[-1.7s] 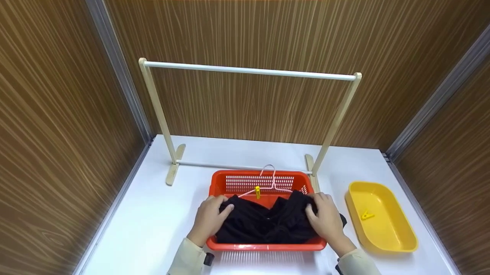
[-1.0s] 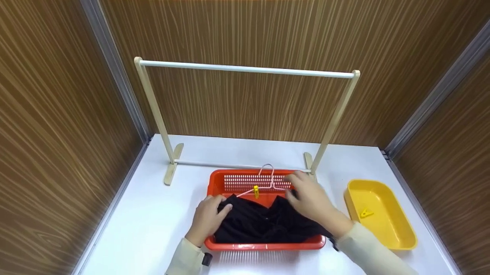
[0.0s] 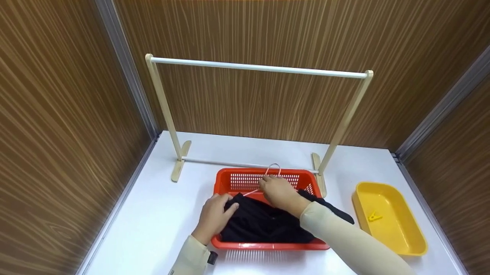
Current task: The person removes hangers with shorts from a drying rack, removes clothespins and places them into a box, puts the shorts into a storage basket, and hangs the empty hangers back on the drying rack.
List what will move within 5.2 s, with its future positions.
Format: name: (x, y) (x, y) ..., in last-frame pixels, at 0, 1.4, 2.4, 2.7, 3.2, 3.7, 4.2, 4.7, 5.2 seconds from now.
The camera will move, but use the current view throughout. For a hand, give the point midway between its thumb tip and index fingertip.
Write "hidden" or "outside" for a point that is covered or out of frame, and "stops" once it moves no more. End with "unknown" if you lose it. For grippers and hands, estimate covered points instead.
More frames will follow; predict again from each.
right hand: (267, 187) (274, 191) (283, 189) (281, 191) (284, 188) (281, 192) (277, 191) (283, 188) (289, 189)

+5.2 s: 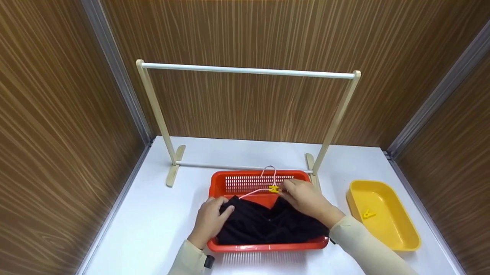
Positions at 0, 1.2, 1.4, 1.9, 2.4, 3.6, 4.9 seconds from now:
yellow clothespin: (275, 189) (356, 203) (377, 209) (378, 218) (374, 224) (379, 230) (379, 230)
right hand: (283, 190) (360, 202) (377, 207) (384, 218) (381, 219) (336, 200) (313, 197)

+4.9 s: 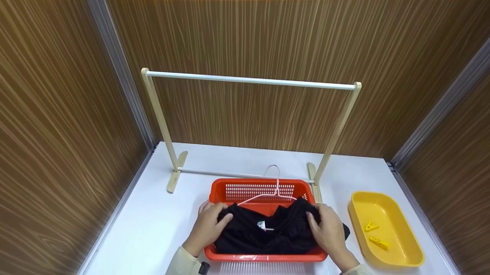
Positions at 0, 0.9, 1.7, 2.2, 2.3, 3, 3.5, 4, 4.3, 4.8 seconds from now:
pink wire hanger: (276, 205) (278, 210) (276, 214) (276, 215) (276, 215) (278, 217) (274, 213) (265, 210) (262, 208) (262, 208)
left hand: (236, 209) (249, 209) (253, 211) (262, 207) (264, 208) (268, 209) (263, 207) (254, 202) (250, 201) (254, 198)
right hand: (313, 207) (317, 208) (311, 209) (308, 209) (307, 209) (305, 210) (314, 208) (324, 205) (329, 204) (332, 205)

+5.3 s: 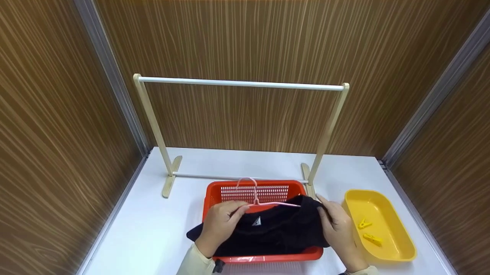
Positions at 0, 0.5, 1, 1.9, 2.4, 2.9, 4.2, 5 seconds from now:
pink wire hanger: (256, 213) (260, 215) (259, 217) (251, 214) (249, 213) (245, 207) (250, 208) (253, 210)
left hand: (254, 204) (256, 207) (255, 208) (247, 207) (244, 206) (240, 201) (244, 198) (247, 200)
right hand: (321, 201) (306, 207) (315, 213) (330, 216) (334, 218) (333, 225) (315, 216) (327, 198)

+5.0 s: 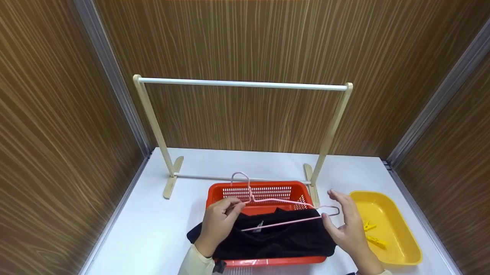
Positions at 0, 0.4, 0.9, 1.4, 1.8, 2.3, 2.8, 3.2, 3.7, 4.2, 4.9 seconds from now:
pink wire hanger: (254, 212) (255, 215) (258, 216) (258, 215) (259, 215) (261, 214) (268, 213) (277, 212) (289, 209) (309, 207) (323, 186)
left hand: (248, 203) (250, 205) (249, 207) (230, 217) (225, 219) (225, 219) (226, 219) (226, 219) (226, 218) (224, 218) (227, 214)
right hand: (330, 201) (314, 209) (316, 212) (316, 211) (316, 211) (321, 211) (329, 210) (337, 210) (350, 210) (371, 208) (384, 204)

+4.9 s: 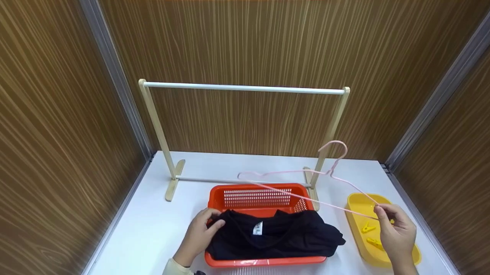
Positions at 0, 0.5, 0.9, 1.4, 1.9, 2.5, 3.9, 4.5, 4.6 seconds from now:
pink wire hanger: (322, 187) (320, 181) (311, 183) (313, 168) (309, 150) (305, 129) (288, 128) stops
right hand: (382, 205) (375, 203) (366, 205) (363, 196) (358, 179) (356, 154) (337, 144) (332, 152) (332, 153)

